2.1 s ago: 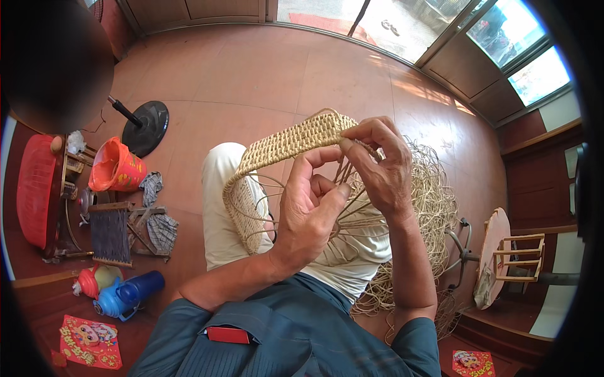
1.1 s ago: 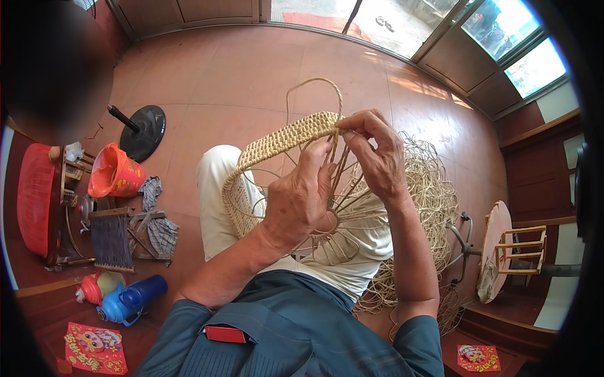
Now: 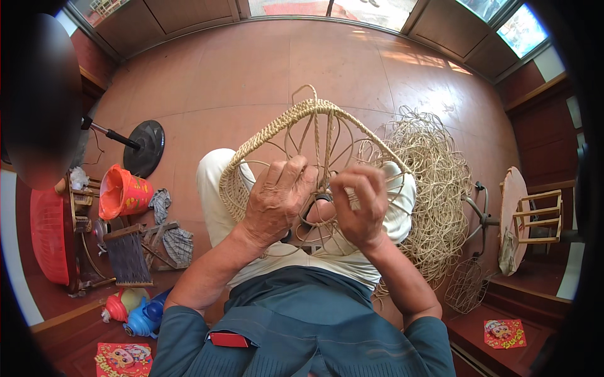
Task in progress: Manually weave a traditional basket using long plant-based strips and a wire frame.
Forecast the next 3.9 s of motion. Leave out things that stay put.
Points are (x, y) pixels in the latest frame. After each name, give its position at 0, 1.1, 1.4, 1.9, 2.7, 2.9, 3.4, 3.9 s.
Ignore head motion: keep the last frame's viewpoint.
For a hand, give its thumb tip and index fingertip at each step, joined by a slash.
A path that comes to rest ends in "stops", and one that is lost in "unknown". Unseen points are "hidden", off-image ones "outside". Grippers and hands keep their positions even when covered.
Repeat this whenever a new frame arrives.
twisted straw weaving strand: (315, 127) (312, 133) (312, 137) (314, 138) (314, 162) (315, 190) (325, 235) (295, 226)
left hand: (302, 191)/(311, 169) (310, 191)/(314, 181) (309, 191)/(314, 177) (314, 191)/(315, 184) (315, 206)/(313, 199) (318, 219)/(311, 213) (312, 223)/(318, 208) (310, 185)/(313, 182)
right hand: (338, 182)/(338, 178) (310, 223)/(305, 185) (307, 228)/(305, 195) (311, 226)/(308, 197) (313, 253)/(316, 255) (306, 280)/(315, 279) (336, 209)/(333, 199) (330, 172)/(320, 159)

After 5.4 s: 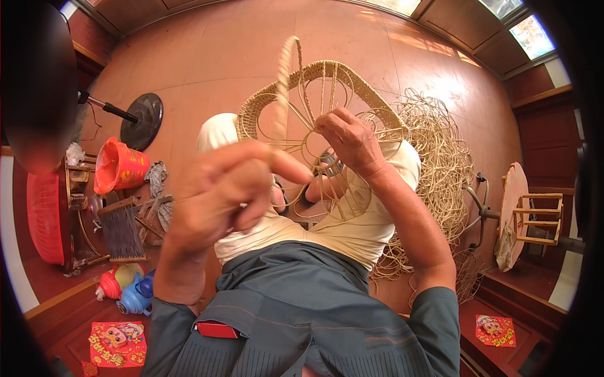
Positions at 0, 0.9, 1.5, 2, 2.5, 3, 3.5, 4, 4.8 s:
twisted straw weaving strand: (283, 90) (324, 142) (320, 149) (226, 129) (293, 167) (330, 161) (309, 161) (234, 118) (255, 128)
left hand: (249, 153)/(294, 161) (322, 158)/(320, 132) (322, 160)/(327, 175) (145, 146)/(177, 186) (287, 149)/(305, 176) (325, 161)/(323, 139) (303, 150)/(309, 170) (162, 114)/(185, 144) (303, 105)/(300, 100)

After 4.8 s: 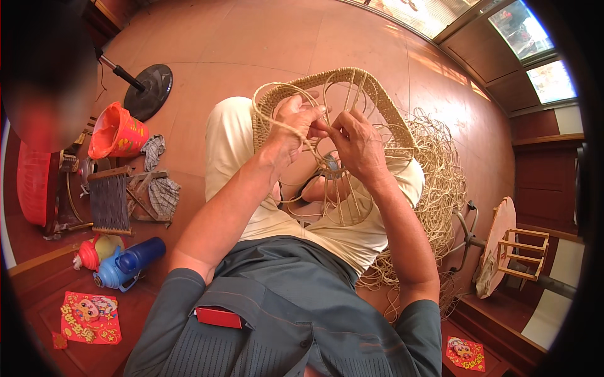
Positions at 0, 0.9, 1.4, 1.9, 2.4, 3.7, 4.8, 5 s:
partly woven wire-frame basket: (330, 141) (331, 143) (331, 144) (332, 142) (331, 140) (353, 97) (325, 128) (323, 129)
twisted straw weaving strand: (269, 118) (327, 131) (329, 141) (335, 160) (327, 145) (279, 27) (283, 82) (282, 79)
left hand: (322, 104)/(319, 99) (323, 140)/(321, 133) (324, 148)/(317, 146) (323, 177)/(322, 173) (322, 174)/(315, 175) (259, 86)/(253, 77) (259, 83)/(273, 69) (261, 83)/(275, 66)
right hand: (329, 129)/(338, 130) (335, 128)/(334, 121) (339, 133)/(336, 123) (336, 134)/(334, 122) (337, 137)/(338, 118) (356, 89)/(363, 84) (326, 142)/(328, 135) (330, 138)/(332, 127)

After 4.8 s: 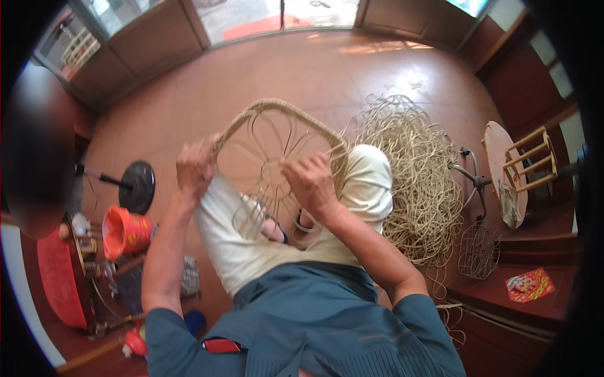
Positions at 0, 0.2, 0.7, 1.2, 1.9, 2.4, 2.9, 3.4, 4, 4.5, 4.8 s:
twisted straw weaving strand: (231, 141) (230, 139) (279, 135) (288, 154) (261, 190) (230, 122) (269, 164) (287, 175) (215, 157) (265, 175) (281, 171)
left hand: (214, 151)/(218, 134) (216, 150)/(219, 132) (285, 186)/(268, 153) (290, 169)/(284, 149) (245, 197)/(240, 170) (199, 164)/(206, 140) (269, 180)/(274, 168) (282, 178)/(289, 188) (175, 158)/(201, 187) (260, 175)/(276, 188) (281, 182)/(281, 172)
right hand: (286, 173)/(284, 166) (288, 167)/(284, 158) (296, 167)/(290, 158) (298, 163)/(293, 156) (286, 164)/(290, 152) (285, 157)/(290, 155) (290, 164)/(287, 157) (290, 163)/(289, 156) (284, 161)/(288, 157) (285, 161)/(286, 156) (290, 161)/(288, 157)

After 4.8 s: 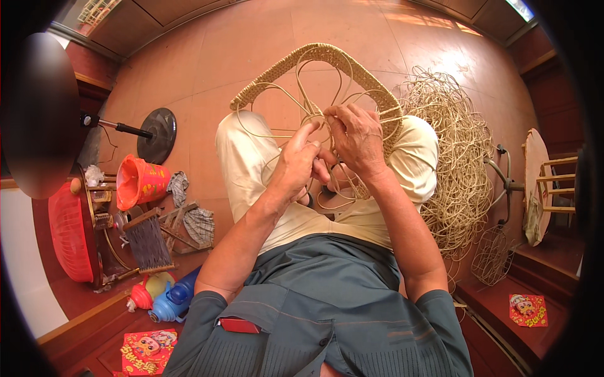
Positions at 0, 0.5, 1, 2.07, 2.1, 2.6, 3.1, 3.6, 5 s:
partly woven wire-frame basket: (318, 121) (316, 121) (315, 119) (316, 120) (317, 120) (325, 117) (324, 121) (324, 124) (333, 126)
twisted straw weaving strand: (319, 127) (338, 130) (308, 130) (264, 68) (264, 68) (329, 80) (329, 81) (337, 84) (345, 100)
left hand: (319, 140)/(319, 128) (334, 137)/(330, 157) (291, 135)/(300, 155) (316, 104)/(312, 102) (317, 103)/(312, 100) (330, 58)/(320, 51) (333, 49)/(326, 44) (340, 52)/(330, 48) (341, 77)/(334, 72)
right hand: (331, 118)/(330, 113) (338, 117)/(330, 113) (324, 123)/(327, 118) (320, 119)/(330, 118) (320, 120)/(330, 116) (323, 123)/(336, 123) (324, 124)/(338, 124) (327, 137)/(340, 137) (352, 94)/(369, 84)

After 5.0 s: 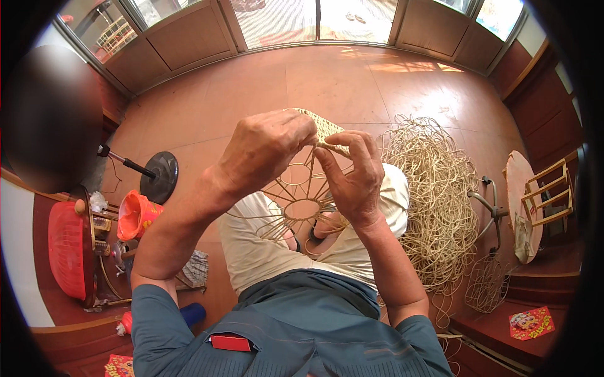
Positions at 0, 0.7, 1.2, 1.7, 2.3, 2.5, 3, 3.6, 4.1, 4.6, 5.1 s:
partly woven wire-frame basket: (304, 177) (310, 173) (298, 180) (297, 176) (294, 170) (294, 171) (290, 170) (283, 174) stops
twisted straw weaving strand: (312, 156) (310, 172) (308, 179) (287, 127) (282, 128) (285, 118) (289, 122) (285, 116) (289, 118) (283, 150) (276, 168)
left hand: (309, 137)/(302, 134) (301, 163)/(299, 157) (305, 161)/(297, 156) (285, 131)/(284, 112) (297, 183)/(330, 157) (302, 184)/(347, 156) (291, 208)/(303, 188) (310, 172)/(327, 164) (312, 171)/(328, 164) (310, 172)/(328, 164) (313, 175)/(325, 163)
right hand: (321, 150)/(334, 141) (308, 189)/(325, 180) (315, 190)/(322, 172) (317, 188)/(321, 173) (317, 187)/(320, 174) (316, 189)/(324, 178) (320, 181)/(323, 164) (325, 174)/(322, 143) (323, 175)/(323, 143) (324, 178)/(321, 153) (325, 179)/(325, 162)

